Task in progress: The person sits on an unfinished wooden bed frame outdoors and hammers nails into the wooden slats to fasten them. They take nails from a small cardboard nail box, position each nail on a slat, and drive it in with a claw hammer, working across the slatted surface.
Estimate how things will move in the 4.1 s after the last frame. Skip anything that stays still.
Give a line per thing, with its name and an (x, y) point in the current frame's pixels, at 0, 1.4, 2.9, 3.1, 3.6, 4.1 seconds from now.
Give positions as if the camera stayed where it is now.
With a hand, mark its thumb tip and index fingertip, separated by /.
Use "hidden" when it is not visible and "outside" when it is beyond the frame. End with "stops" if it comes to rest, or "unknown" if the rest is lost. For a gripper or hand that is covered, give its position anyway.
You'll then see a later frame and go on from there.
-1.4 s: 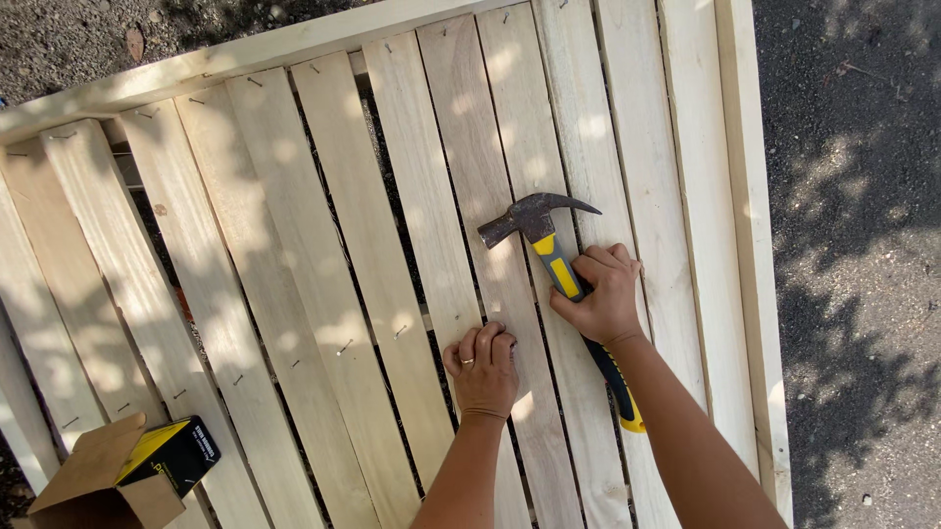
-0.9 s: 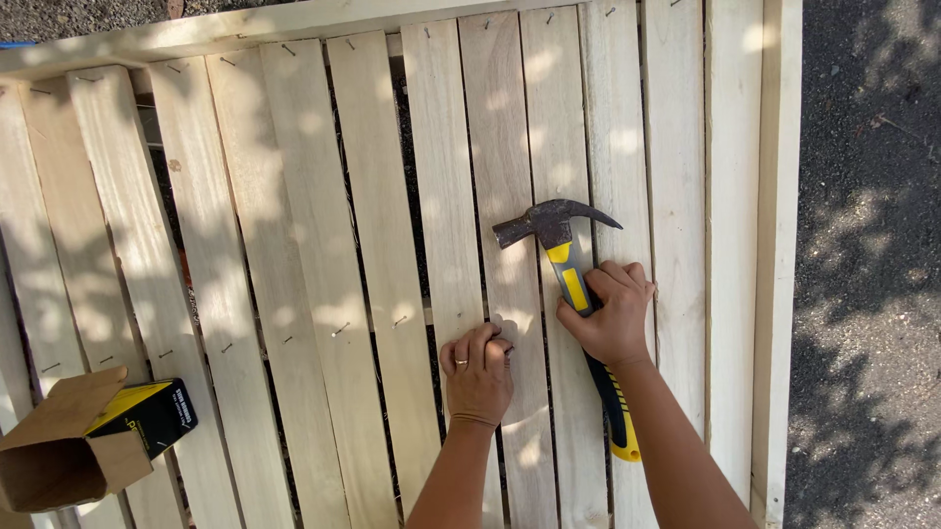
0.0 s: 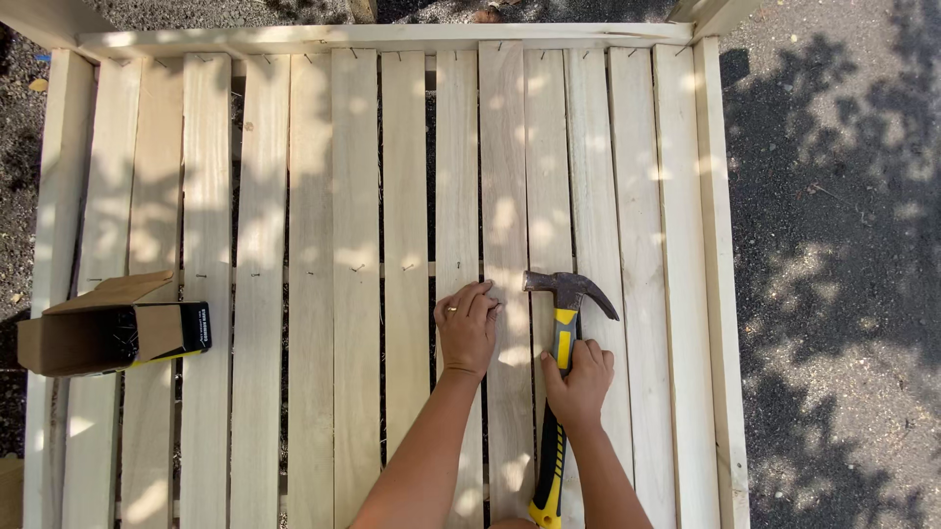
claw hammer with yellow and black handle: (560, 385) (570, 400) (567, 396) (561, 393) (560, 381) (542, 377)
small steel nail: (500, 304) (507, 277) (505, 266) stops
left hand: (495, 306)/(492, 305) (513, 283)/(511, 281) (502, 319)/(500, 302) (501, 343)/(503, 318) (504, 340)/(507, 314) (481, 316)/(486, 290)
right hand: (545, 353)/(565, 365) (556, 368)/(576, 373) (545, 363)/(561, 367) (541, 364)/(556, 357) (542, 338)/(559, 334) (526, 324)/(537, 330)

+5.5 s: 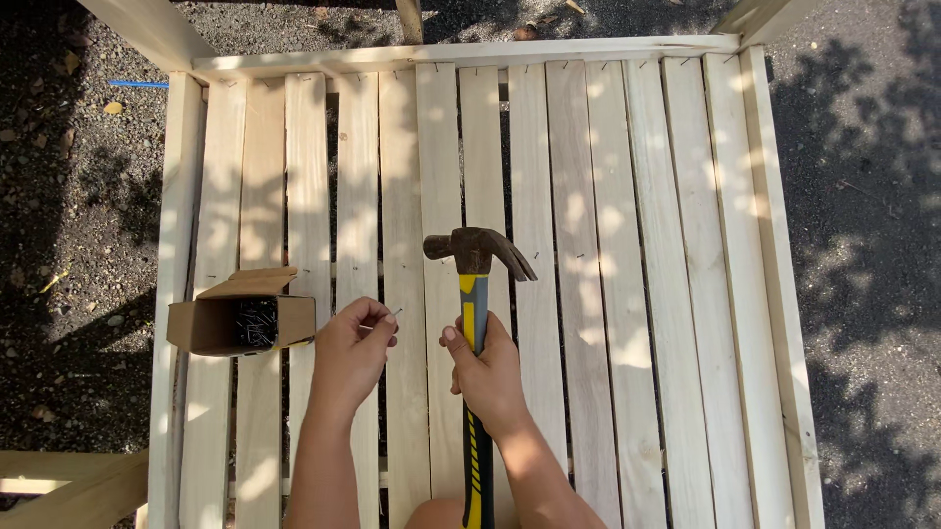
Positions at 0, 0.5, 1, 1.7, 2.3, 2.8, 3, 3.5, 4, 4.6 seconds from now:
claw hammer with yellow and black handle: (475, 379) (597, 398) (649, 390) (645, 393) (644, 394) (648, 393) (646, 391) (654, 386) (656, 363) (651, 362)
small steel nail: (394, 313) (558, 360) (557, 284) (599, 262) (605, 262) (608, 265) (611, 264) (613, 265) (613, 263) hidden
left hand: (392, 318)/(392, 326) (547, 361)/(548, 354) (553, 284)/(548, 283) (589, 265)/(587, 264) (591, 262)/(591, 266) (597, 266)/(595, 265) (600, 266)/(595, 266) (604, 268)/(603, 268) (604, 272)/(601, 267) (573, 262)/(588, 229)
right hand: (446, 331)/(455, 332) (559, 361)/(574, 344) (627, 346)/(634, 352) (624, 354)/(626, 359) (624, 354)/(628, 360) (630, 354)/(634, 360) (631, 354)/(636, 360) (641, 345)/(641, 352) (633, 323)/(646, 323) (630, 319)/(644, 321)

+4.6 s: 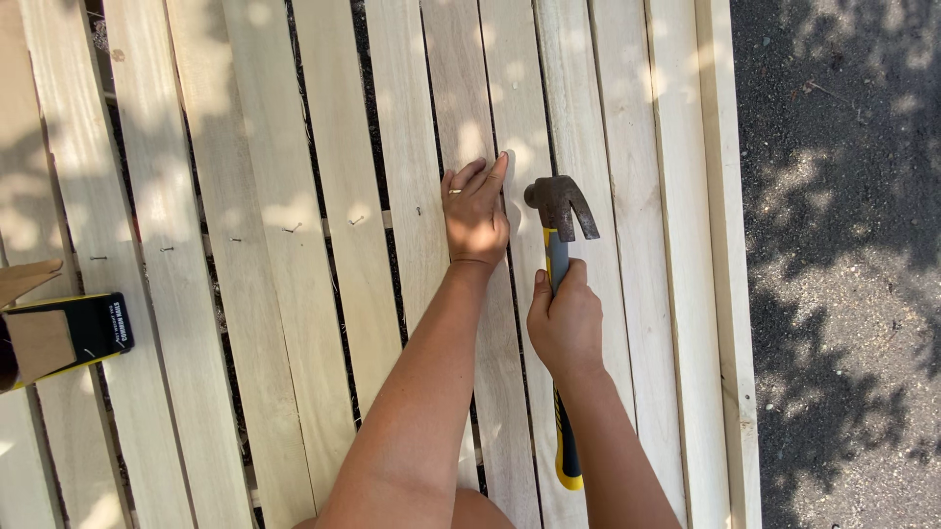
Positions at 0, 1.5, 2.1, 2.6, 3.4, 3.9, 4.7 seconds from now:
claw hammer with yellow and black handle: (563, 326) (214, 448) (566, 366) (645, 364) stops
small steel nail: hidden hidden (436, 298) (509, 305) (494, 301) (487, 303) (527, 273)
left hand: (488, 200)/(503, 156) (98, 281)/(95, 283) (439, 304)/(436, 302) (501, 309)/(501, 309) (482, 308)/(486, 299) (478, 308)/(480, 302) (525, 279)/(527, 266)
right hand: (546, 270)/(564, 270) (222, 360)/(245, 372) (566, 291)/(583, 300) (582, 325)/(594, 295) (558, 324)/(566, 292) (550, 324)/(559, 293) (545, 336)/(556, 302)

